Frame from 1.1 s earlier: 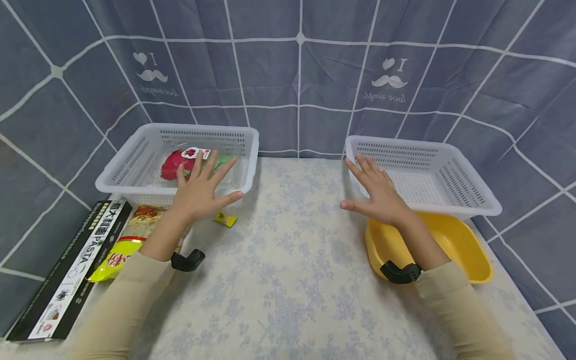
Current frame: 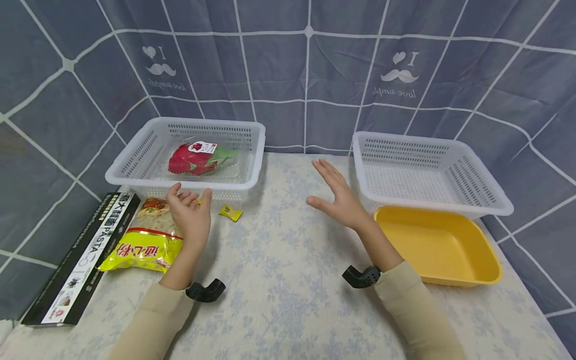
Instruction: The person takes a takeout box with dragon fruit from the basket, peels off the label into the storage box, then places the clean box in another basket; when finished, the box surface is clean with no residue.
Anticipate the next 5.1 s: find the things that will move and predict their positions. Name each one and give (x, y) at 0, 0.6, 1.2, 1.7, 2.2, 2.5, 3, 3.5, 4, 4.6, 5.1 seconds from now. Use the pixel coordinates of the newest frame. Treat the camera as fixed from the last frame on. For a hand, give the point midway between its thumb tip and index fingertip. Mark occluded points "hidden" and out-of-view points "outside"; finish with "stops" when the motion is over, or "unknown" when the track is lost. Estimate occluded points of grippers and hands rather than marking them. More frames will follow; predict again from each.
clear plastic takeout box with dragon fruit: (203, 159) (203, 159) (203, 159) (203, 159) (203, 159) (203, 159) (203, 159) (192, 158) (196, 157) (196, 156) (196, 146)
white and red fruit label: (203, 147) (203, 147) (203, 147) (203, 147) (203, 147) (203, 147) (203, 147) (192, 146) (191, 146) (189, 146) (189, 135)
right hand: (308, 178) (279, 162) (253, 149) (230, 140) (221, 136) (227, 141) (233, 147) (222, 157) (223, 150) (222, 149) (226, 141)

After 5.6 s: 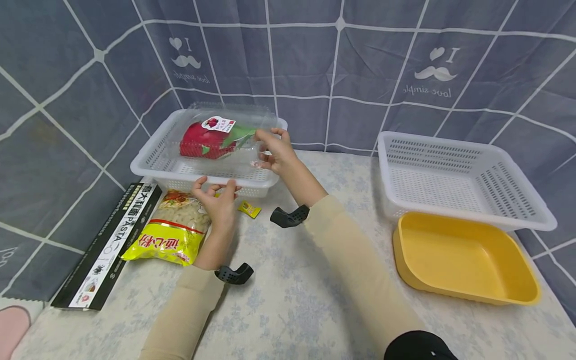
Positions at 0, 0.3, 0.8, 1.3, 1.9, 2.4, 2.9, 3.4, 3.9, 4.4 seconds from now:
clear plastic takeout box with dragon fruit: (227, 136) (232, 131) (250, 127) (277, 129) (304, 132) (321, 139) (332, 148) (334, 167) (334, 184) (334, 206)
white and red fruit label: (219, 124) (225, 119) (245, 115) (273, 116) (303, 120) (320, 127) (333, 136) (335, 155) (337, 172) (332, 194)
right hand: (259, 134) (268, 131) (288, 129) (316, 131) (346, 138) (365, 146) (380, 155) (385, 170) (391, 188) (387, 208)

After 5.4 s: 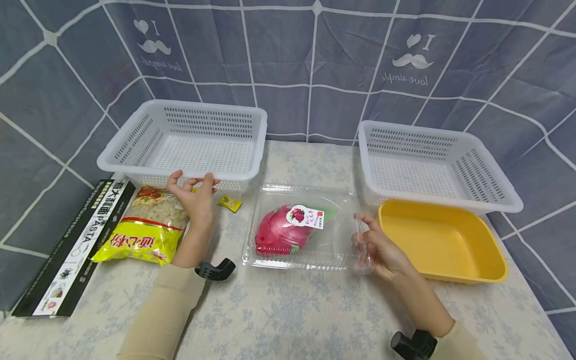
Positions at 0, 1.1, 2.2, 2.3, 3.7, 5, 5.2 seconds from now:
left hand: (191, 171) (191, 171) (246, 201) (246, 204) (253, 217) stops
right hand: (355, 228) (350, 236) (349, 242) (350, 244) (352, 236) (308, 222) (307, 223)

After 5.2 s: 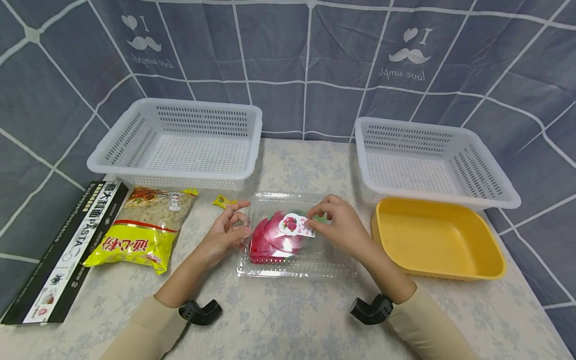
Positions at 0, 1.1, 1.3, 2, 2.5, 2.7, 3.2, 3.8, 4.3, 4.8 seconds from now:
white and red fruit label: (296, 225) (297, 225) (297, 224) (322, 216) (350, 213) (360, 214) (381, 216) (400, 228) (412, 236) (410, 242)
right hand: (303, 223) (306, 221) (307, 220) (336, 217) (365, 217) (373, 218) (395, 223) (413, 233) (423, 243) (419, 242)

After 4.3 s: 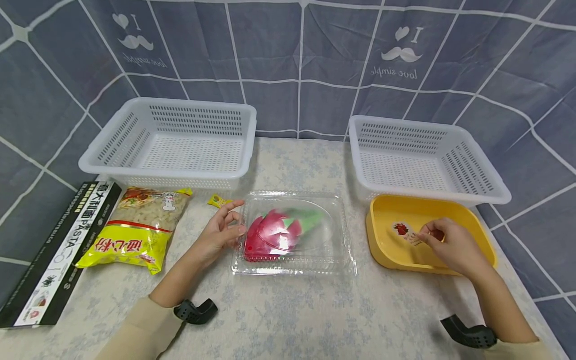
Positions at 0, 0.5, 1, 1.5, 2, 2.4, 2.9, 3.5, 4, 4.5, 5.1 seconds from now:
clear plastic takeout box with dragon fruit: (293, 233) (293, 233) (294, 232) (294, 232) (294, 233) (294, 232) (295, 231) (301, 211) (324, 180) (357, 157) (380, 146)
left hand: (243, 216) (243, 216) (241, 215) (241, 215) (244, 218) (243, 220) (241, 222) (243, 201) (264, 167) (297, 144) (322, 130)
right hand: (416, 239) (413, 239) (413, 237) (412, 236) (414, 230) (419, 219) (439, 206) (463, 195) (466, 194) stops

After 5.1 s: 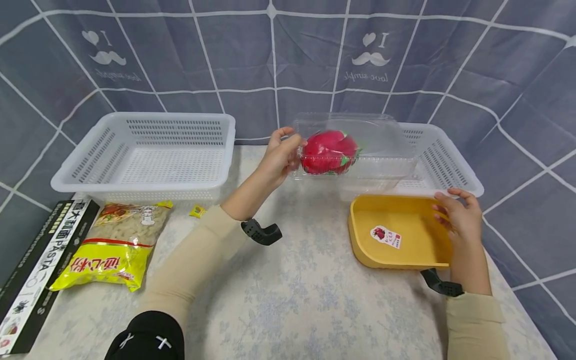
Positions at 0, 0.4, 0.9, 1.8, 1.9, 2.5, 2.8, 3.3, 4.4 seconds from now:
clear plastic takeout box with dragon fruit: (352, 148) (379, 146) (399, 141) (401, 152) (400, 153) (394, 161) (394, 163) stops
left hand: (295, 136) (320, 131) (345, 126) (356, 137) (357, 138) (359, 142) (361, 143) (365, 148) (364, 148)

